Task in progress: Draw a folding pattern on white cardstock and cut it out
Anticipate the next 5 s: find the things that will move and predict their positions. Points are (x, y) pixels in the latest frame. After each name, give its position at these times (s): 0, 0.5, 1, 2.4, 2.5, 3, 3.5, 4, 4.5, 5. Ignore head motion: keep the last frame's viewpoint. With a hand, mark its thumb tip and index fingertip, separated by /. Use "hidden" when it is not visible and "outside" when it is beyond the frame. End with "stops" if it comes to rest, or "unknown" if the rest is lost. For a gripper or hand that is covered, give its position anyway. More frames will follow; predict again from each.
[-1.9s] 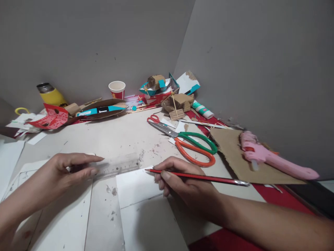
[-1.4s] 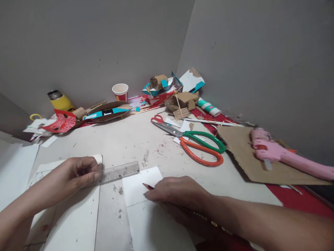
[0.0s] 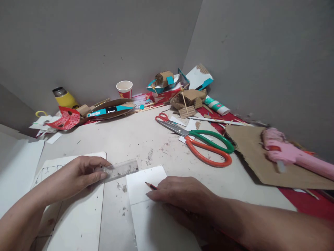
clear plastic ruler: (116, 171) (117, 172) (116, 174) (117, 173) (117, 173) (117, 172) (117, 173) (117, 173) (116, 173) (145, 187)
red and black pencil: (190, 213) (184, 214) (152, 200) (178, 174) (179, 175) (178, 175) (178, 175) (178, 175) (189, 168) (236, 182)
left hand: (109, 173)/(112, 172) (111, 173)/(114, 172) (111, 175)/(113, 177) (111, 175)/(113, 178) (111, 175)/(112, 179) (112, 175)/(112, 178) (111, 175)/(112, 179) (112, 176)/(112, 180) (110, 176)/(113, 178) (138, 191)/(140, 193)
right hand: (167, 207)/(148, 200) (162, 210)/(148, 206) (156, 215)/(141, 209) (148, 176)/(144, 176) (150, 175)/(145, 177) (149, 175)/(144, 176) (149, 175)/(145, 178) (150, 176)/(145, 178) (153, 162)/(148, 167) (182, 173)/(178, 172)

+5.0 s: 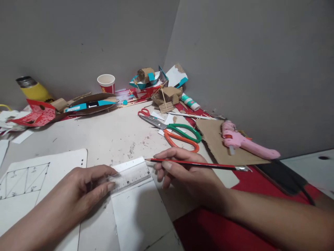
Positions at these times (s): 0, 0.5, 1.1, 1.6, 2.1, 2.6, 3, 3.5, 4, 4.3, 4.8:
clear plastic ruler: (125, 179) (131, 180) stops
red and black pencil: (197, 165) (201, 161) (197, 161) (197, 168) (188, 194) (188, 194) (187, 199) (184, 202) stops
left hand: (118, 184)/(121, 186) (123, 186)/(127, 183) (122, 185)/(130, 179) (120, 183)/(128, 179) stops
right hand: (157, 163)/(155, 162) (163, 159)/(160, 158) (161, 160)/(156, 158) (162, 167)/(154, 164) (157, 192)/(145, 194) (155, 191)/(144, 195) (154, 194)/(145, 197) stops

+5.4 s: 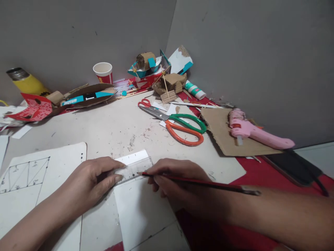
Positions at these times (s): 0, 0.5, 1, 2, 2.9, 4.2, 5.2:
red and black pencil: (197, 183) (221, 166) (212, 162) (207, 175) (197, 186) (195, 184) (212, 162)
left hand: (122, 174)/(128, 172) (126, 178)/(134, 167) (127, 176)/(132, 169) (121, 177)/(130, 168) (123, 173)/(131, 171) (122, 173)/(131, 170) (121, 175)/(127, 167)
right hand: (156, 177)/(146, 179) (172, 159)/(159, 155) (171, 158)/(159, 155) (173, 177)/(164, 182) (160, 183)/(151, 187) (160, 181)/(151, 186) (169, 159)/(157, 155)

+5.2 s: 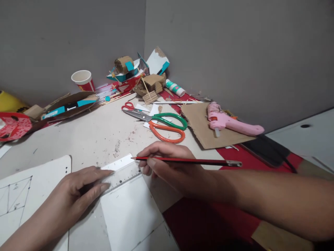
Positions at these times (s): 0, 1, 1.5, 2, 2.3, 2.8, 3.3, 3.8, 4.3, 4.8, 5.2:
clear plastic ruler: (118, 178) (119, 177) (119, 177) (100, 182) (92, 191) (92, 194) (88, 197) stops
red and black pencil: (186, 161) (177, 157) (180, 161) (188, 169) (186, 203) (182, 205) (183, 214) (181, 213) (181, 213) (179, 211) (161, 187)
left hand: (107, 186)/(114, 176) (107, 188)/(115, 176) (107, 187)/(117, 175) (84, 194)/(92, 182) (74, 204)/(87, 189) (78, 204)/(93, 189) (76, 206)/(90, 191) (77, 206)/(91, 190) (75, 206)/(89, 191) (77, 205)/(90, 191) (77, 205)/(91, 193)
right hand: (148, 163)/(138, 161) (146, 160)/(140, 159) (145, 164)/(138, 163) (149, 173)/(136, 174) (147, 204)/(130, 206) (145, 209)/(128, 212) (144, 216)/(128, 221) (143, 216)/(128, 220) (143, 216)/(129, 220) (142, 214)/(126, 217) (132, 194)/(119, 200)

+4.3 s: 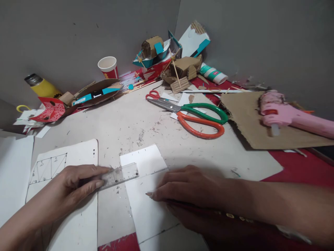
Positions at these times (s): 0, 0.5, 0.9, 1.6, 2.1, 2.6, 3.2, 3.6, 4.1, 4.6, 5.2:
clear plastic ruler: (114, 177) (114, 177) (113, 177) (113, 178) (112, 179) (107, 164) (108, 164) (105, 164) (100, 178) (148, 199) (120, 193)
red and black pencil: (219, 213) (217, 211) (195, 182) (188, 189) (188, 187) (187, 186) (187, 187) (208, 185) (217, 149) (233, 126) (230, 129)
left hand: (103, 183)/(114, 172) (105, 182)/(115, 172) (104, 183)/(116, 175) (105, 182)/(117, 172) (104, 183)/(116, 171) (100, 170)/(105, 160) (101, 168)/(106, 162) (95, 168)/(101, 159) (96, 172)/(99, 153) (149, 182)/(144, 161) (121, 186)/(115, 158)
right hand: (170, 206)/(155, 207) (170, 204)/(152, 203) (159, 183)/(145, 185) (153, 183)/(143, 186) (152, 182)/(143, 186) (152, 181)/(143, 186) (152, 182)/(143, 186) (157, 168)/(143, 167) (167, 140)/(154, 126) (175, 121)/(172, 126) (182, 114)/(171, 110)

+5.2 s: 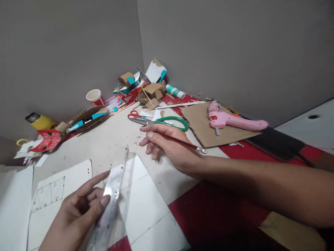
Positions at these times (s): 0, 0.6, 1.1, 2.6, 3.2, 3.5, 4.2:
clear plastic ruler: (111, 202) (119, 198) (126, 199) (118, 202) (119, 202) (119, 202) (137, 207)
red and black pencil: (176, 140) (166, 149) (161, 155) (166, 148) (165, 150) (164, 150) (165, 156)
left hand: (109, 195)/(106, 174) (117, 198)/(113, 177) (126, 200)/(120, 178) (117, 191)/(116, 175) (120, 190)/(118, 176) (120, 191)/(120, 178) (131, 193)/(131, 172)
right hand: (146, 134)/(141, 131) (143, 143)/(137, 139) (141, 149)/(135, 144) (142, 143)/(138, 139) (142, 145)/(137, 141) (141, 146)/(137, 142) (134, 157)/(133, 154)

